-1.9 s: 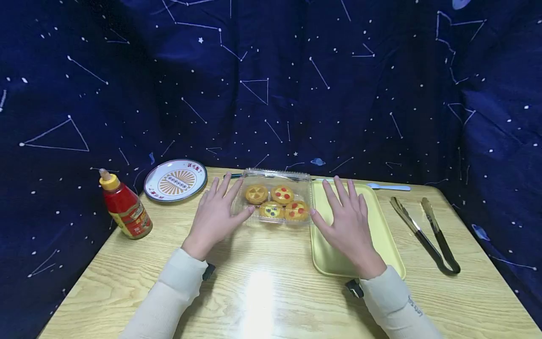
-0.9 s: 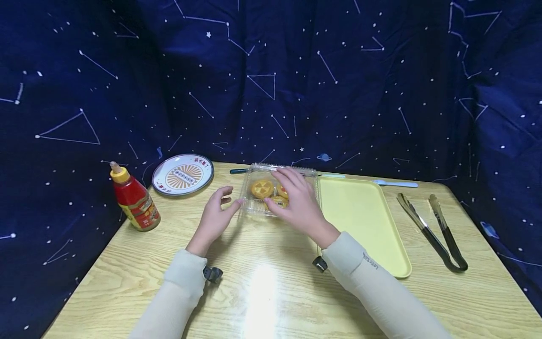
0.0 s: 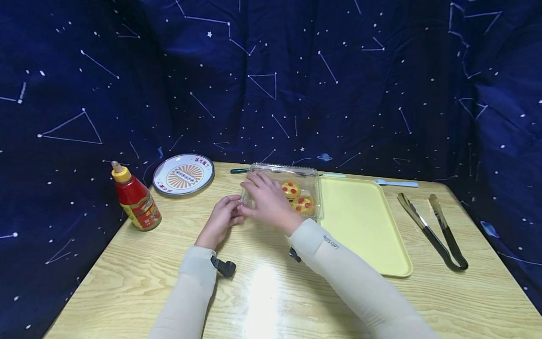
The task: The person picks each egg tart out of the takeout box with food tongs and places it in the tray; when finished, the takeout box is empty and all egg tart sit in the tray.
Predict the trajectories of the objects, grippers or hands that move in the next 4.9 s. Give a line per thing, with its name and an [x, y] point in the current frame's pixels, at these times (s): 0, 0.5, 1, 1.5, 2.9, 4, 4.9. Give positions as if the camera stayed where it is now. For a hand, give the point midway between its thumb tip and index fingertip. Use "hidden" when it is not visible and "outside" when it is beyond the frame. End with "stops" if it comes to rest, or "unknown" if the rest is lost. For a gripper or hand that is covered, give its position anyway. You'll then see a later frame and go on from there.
right hand: [247, 196] [246, 200] [246, 199] [246, 197] [283, 197] [305, 203] [308, 202]

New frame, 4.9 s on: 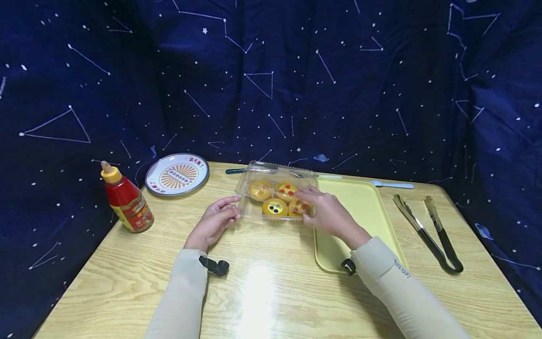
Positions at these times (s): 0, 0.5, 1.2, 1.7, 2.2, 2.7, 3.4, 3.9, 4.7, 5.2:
right hand: [305, 204] [308, 200] [314, 175] [325, 149] [327, 150] [325, 158] [327, 158] [334, 158] [359, 186] [389, 199]

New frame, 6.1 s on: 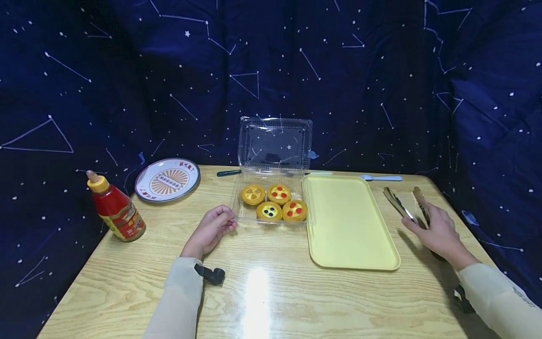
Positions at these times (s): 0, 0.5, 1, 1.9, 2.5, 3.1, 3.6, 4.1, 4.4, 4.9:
metal food tongs with black handles: [418, 222] [418, 221] [419, 212] [376, 200] [345, 196] [305, 196] [287, 197] [279, 197] stops
right hand: [418, 208] [419, 213] [428, 209] [384, 200] [355, 201] [315, 200] [297, 201] [289, 204] stops

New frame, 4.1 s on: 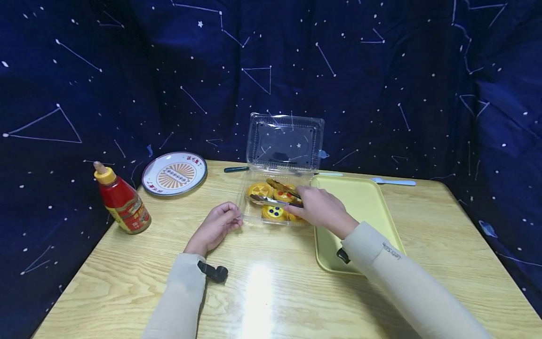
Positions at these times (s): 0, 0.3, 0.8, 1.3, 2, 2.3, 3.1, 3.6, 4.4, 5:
metal food tongs with black handles: [288, 198] [286, 198] [288, 195] [299, 195] [341, 193] [354, 192] [362, 198] [360, 198] [360, 196] [337, 200]
egg tart with yellow fruit topping: [260, 193] [260, 192] [260, 190] [269, 185] [307, 178] [322, 177] [333, 186] stops
right hand: [297, 205] [293, 204] [296, 203] [308, 202] [347, 199] [361, 199] [369, 206] [367, 206] [367, 204] [346, 206]

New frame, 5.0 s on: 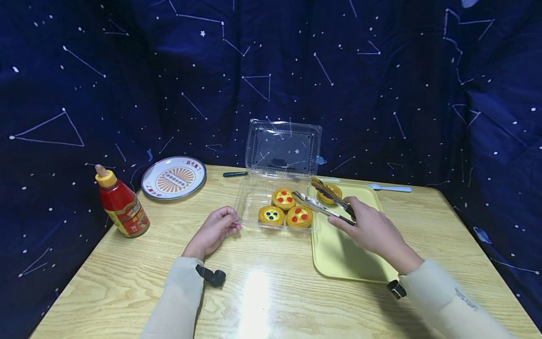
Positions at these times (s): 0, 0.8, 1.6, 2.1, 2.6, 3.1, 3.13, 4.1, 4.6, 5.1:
metal food tongs with black handles: [334, 204] [312, 207] [309, 205] [309, 204] [307, 206] [313, 200] [313, 200] [366, 194] [380, 199] [380, 203]
egg tart with red fruit topping: [284, 199] [284, 199] [284, 199] [283, 199] [282, 199] [285, 190] [285, 190] [336, 181] [356, 187] [357, 194]
right hand: [343, 210] [321, 212] [316, 212] [315, 210] [312, 210] [318, 203] [319, 203] [369, 199] [385, 207] [387, 211]

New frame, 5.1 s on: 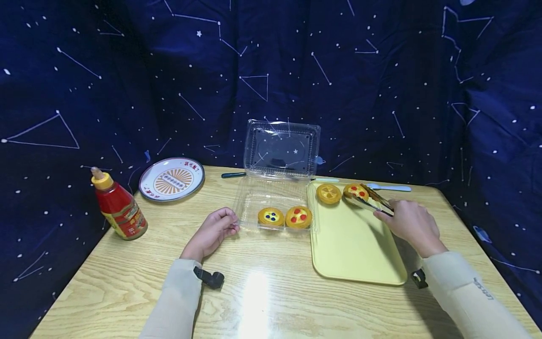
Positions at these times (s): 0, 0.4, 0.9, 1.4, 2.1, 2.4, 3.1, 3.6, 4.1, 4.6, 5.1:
metal food tongs with black handles: [379, 202] [378, 207] [382, 204] [376, 200] [347, 203] [333, 206] [312, 213] [306, 213] [302, 212] stops
right hand: [386, 211] [383, 211] [386, 211] [382, 208] [356, 207] [341, 208] [321, 214] [313, 216] [309, 216] [305, 216] [304, 217]

